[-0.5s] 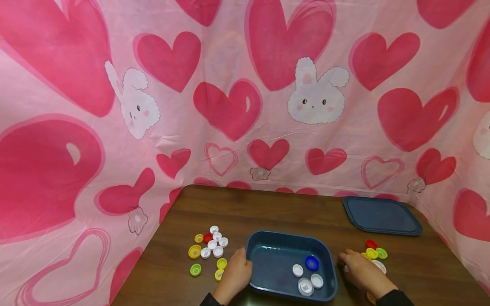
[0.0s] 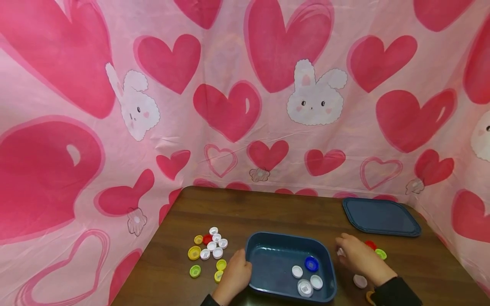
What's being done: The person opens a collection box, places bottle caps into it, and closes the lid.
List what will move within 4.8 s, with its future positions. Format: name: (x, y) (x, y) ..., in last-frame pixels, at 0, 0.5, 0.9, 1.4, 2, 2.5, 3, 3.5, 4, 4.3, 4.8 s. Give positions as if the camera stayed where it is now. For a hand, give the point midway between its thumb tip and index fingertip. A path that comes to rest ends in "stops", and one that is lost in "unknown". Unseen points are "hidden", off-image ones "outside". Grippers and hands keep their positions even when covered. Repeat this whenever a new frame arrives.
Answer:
small white bottle cap: (340, 252) (310, 245) (298, 254) (295, 257) hidden hidden (299, 260) stops
right hand: (335, 259) (305, 253) (293, 259) (290, 261) (293, 263) (291, 263) (309, 248) (339, 250) (349, 265) stops

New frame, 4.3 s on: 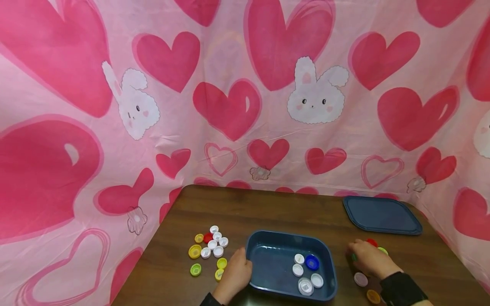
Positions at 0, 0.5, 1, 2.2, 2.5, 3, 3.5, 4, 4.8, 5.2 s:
dark green bottle cap: (354, 258) (352, 255) (349, 249) (318, 255) (314, 260) (310, 261) stops
right hand: (350, 263) (350, 260) (347, 253) (313, 264) (311, 267) (308, 267) (318, 240) (353, 238) (362, 244) (364, 243)

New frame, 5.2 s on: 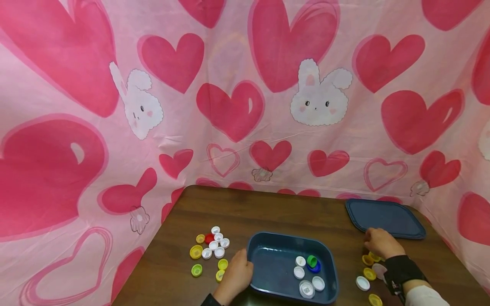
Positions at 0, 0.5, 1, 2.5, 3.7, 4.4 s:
red bottle cap: hidden hidden hidden (311, 264) hidden (318, 281)

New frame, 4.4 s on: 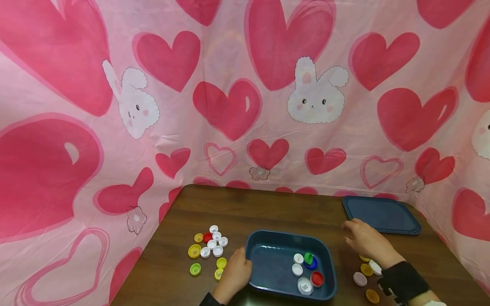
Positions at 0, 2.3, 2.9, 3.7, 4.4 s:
lime green bottle cap: hidden (371, 236) (330, 246) (311, 274) (308, 272)
right hand: (342, 239) (365, 240) (327, 253) (305, 282) (317, 258)

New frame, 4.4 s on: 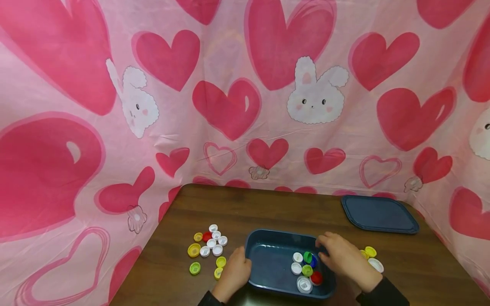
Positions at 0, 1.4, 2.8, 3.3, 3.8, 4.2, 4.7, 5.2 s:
bright yellow bottle cap: (371, 252) (368, 251) (339, 235) (310, 267) (306, 281) stops
right hand: (316, 258) (366, 253) (333, 242) (304, 277) (301, 291) (300, 287) (344, 250) (369, 262)

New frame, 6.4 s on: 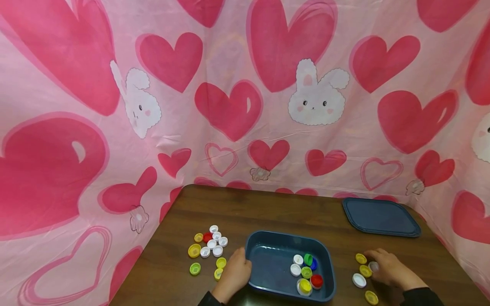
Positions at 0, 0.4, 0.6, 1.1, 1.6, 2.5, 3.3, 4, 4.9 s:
large white bottle cap: (374, 267) (376, 264) (372, 254) (326, 246) (305, 260) (298, 266) stops
right hand: (368, 268) (373, 267) (366, 258) (320, 253) (300, 265) (300, 261) (348, 250) (349, 259) (342, 246)

